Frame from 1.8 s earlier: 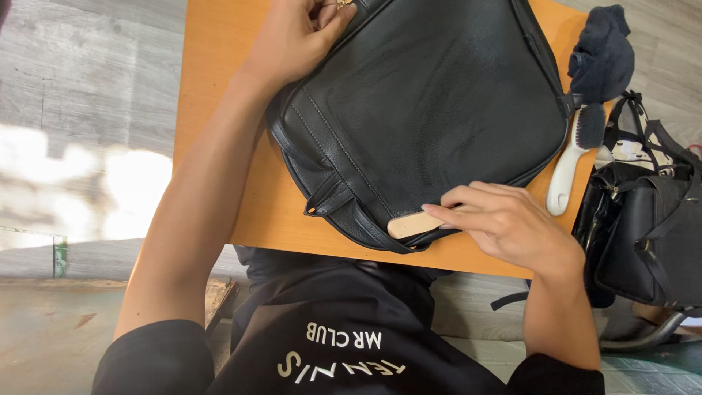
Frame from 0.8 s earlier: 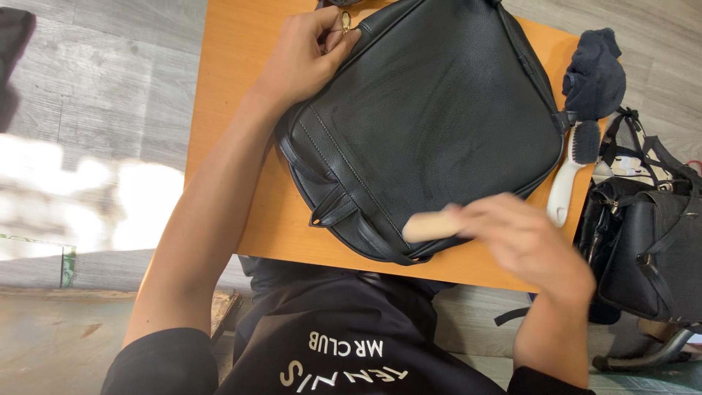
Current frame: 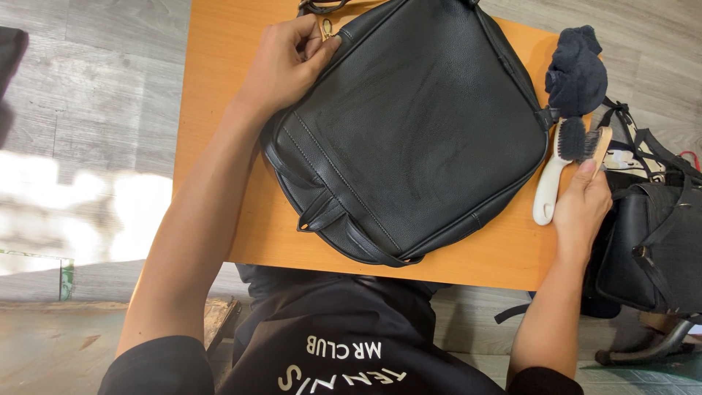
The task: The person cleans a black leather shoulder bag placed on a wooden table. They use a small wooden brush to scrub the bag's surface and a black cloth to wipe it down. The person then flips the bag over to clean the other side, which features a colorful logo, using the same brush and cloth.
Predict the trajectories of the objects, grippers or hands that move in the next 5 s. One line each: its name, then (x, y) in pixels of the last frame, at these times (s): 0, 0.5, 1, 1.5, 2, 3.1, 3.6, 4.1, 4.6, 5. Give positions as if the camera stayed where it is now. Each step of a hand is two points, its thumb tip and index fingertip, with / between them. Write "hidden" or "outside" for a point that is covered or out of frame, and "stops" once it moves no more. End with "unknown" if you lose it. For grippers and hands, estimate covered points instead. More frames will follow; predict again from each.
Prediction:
small wooden brush: (597, 157) (604, 155) (436, 134) (421, 153) stops
black cloth: (576, 72) (576, 72) (576, 72) (576, 72) (576, 72) (303, 156) (329, 179) (363, 220) (318, 166) (313, 155)
right hand: (591, 163)/(579, 175) (596, 165)/(584, 179) (430, 147)/(433, 126) (561, 161)/(586, 158) (594, 93)/(648, 76) (331, 195)/(305, 153) (362, 216)/(340, 181) (393, 255)/(370, 221) (339, 205)/(326, 173) (334, 193)/(320, 160)

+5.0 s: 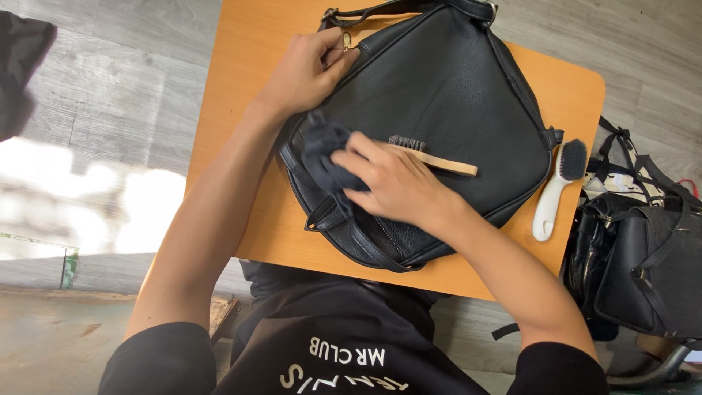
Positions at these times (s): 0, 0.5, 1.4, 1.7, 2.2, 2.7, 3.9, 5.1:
black leather bag: (419, 129) (421, 124) (421, 134) (416, 131) (417, 133) (419, 132) (418, 131) (380, 91)
small wooden brush: (430, 159) (430, 159) (430, 159) (430, 159) (430, 159) (430, 159) (529, 199) (526, 162)
black cloth: (329, 156) (339, 154) (347, 157) (399, 225) (624, 67) (584, 90) stops
left hand: (358, 52)/(325, 63) (359, 56)/(326, 65) (358, 55)/(328, 66) (356, 52)/(325, 64) (357, 53)/(327, 66) (357, 52)/(329, 63) (391, 62)/(351, 27) (354, 221)/(349, 213)
right hand: (347, 193)/(336, 160) (349, 182)/(347, 155) (361, 193)/(360, 162) (420, 258)/(409, 234) (623, 84)/(653, 45) (579, 123)/(611, 91) (480, 204)/(503, 225) (483, 177)/(495, 188)

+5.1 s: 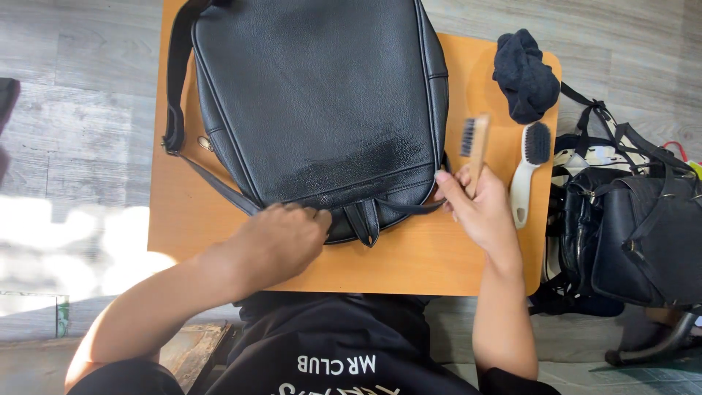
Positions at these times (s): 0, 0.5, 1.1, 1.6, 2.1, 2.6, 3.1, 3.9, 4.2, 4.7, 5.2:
small wooden brush: (476, 156) (503, 126) (414, 137) (404, 161) (420, 264) (399, 187) (396, 163) (432, 137) (449, 136) (497, 148) (381, 230)
left hand: (317, 237)/(313, 229) (363, 198)/(349, 169) (356, 229)/(392, 176) (361, 228)/(398, 157) (361, 216)/(403, 164) (358, 200)/(378, 158) (369, 185)/(376, 159) (372, 175)/(371, 163) (377, 166)/(372, 152) (376, 161)/(371, 147) (379, 160)/(374, 147)
right hand: (441, 175)/(455, 184) (432, 159)/(453, 141) (399, 163)/(416, 162) (415, 143)/(424, 152) (390, 236)/(422, 242) (368, 171)/(397, 181) (370, 162)/(402, 166) (398, 142)/(420, 163) (409, 129)/(427, 153) (481, 163)/(511, 127) (386, 242)/(380, 221)

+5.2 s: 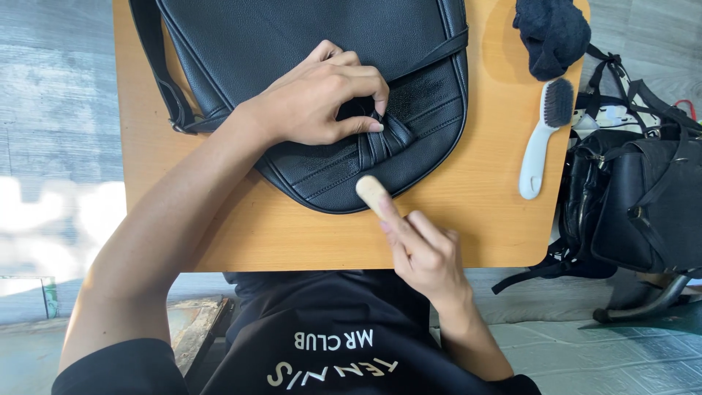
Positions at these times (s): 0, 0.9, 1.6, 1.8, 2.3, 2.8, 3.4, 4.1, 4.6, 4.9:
small wooden brush: (385, 210) (432, 181) (428, 181) (371, 215) (418, 183) (387, 197) (363, 200) (344, 218) (354, 210) (377, 194)
right hand: (390, 221)/(384, 200) (433, 190)/(435, 171) (451, 200)/(432, 174) (381, 223)/(369, 210) (428, 199)/(422, 179) (410, 222)/(388, 193) (384, 214)/(363, 194) (369, 227)/(338, 217) (380, 206)/(343, 209) (398, 190)/(363, 189)

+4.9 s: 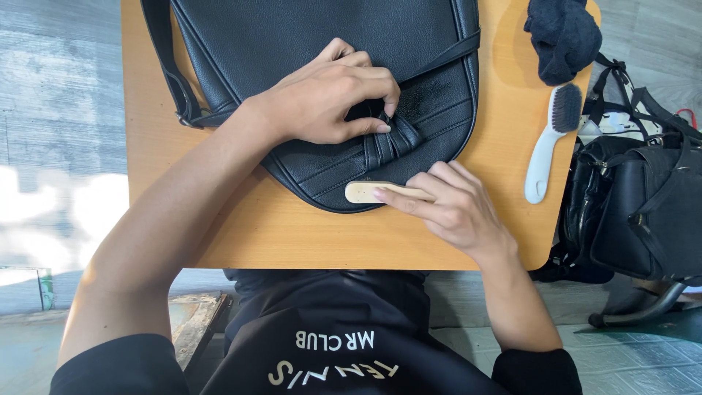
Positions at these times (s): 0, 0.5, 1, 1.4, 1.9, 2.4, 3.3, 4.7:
small wooden brush: (388, 193) (414, 180) (393, 182) (434, 156) (389, 186) (461, 153) (455, 162) (485, 146)
right hand: (409, 189)/(375, 188) (431, 177)/(418, 160) (409, 177)/(394, 168) (451, 151)/(440, 144) (405, 182)/(390, 176) (492, 156)/(470, 143) (461, 179)/(461, 156) (491, 164)/(493, 140)

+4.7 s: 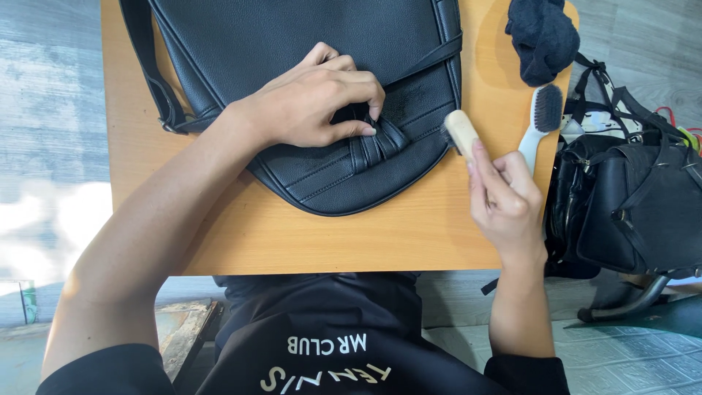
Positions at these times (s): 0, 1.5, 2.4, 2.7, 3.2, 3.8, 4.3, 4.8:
small wooden brush: (469, 147) (426, 175) (418, 171) (426, 165) (359, 207) (332, 215) (361, 196) (348, 217)
right hand: (476, 165)/(476, 141) (429, 190)/(434, 172) (421, 185)/(426, 169) (423, 182)/(430, 164) (373, 224)/(361, 206) (353, 236)/(332, 213) (370, 213)/(364, 191) (386, 224)/(349, 215)

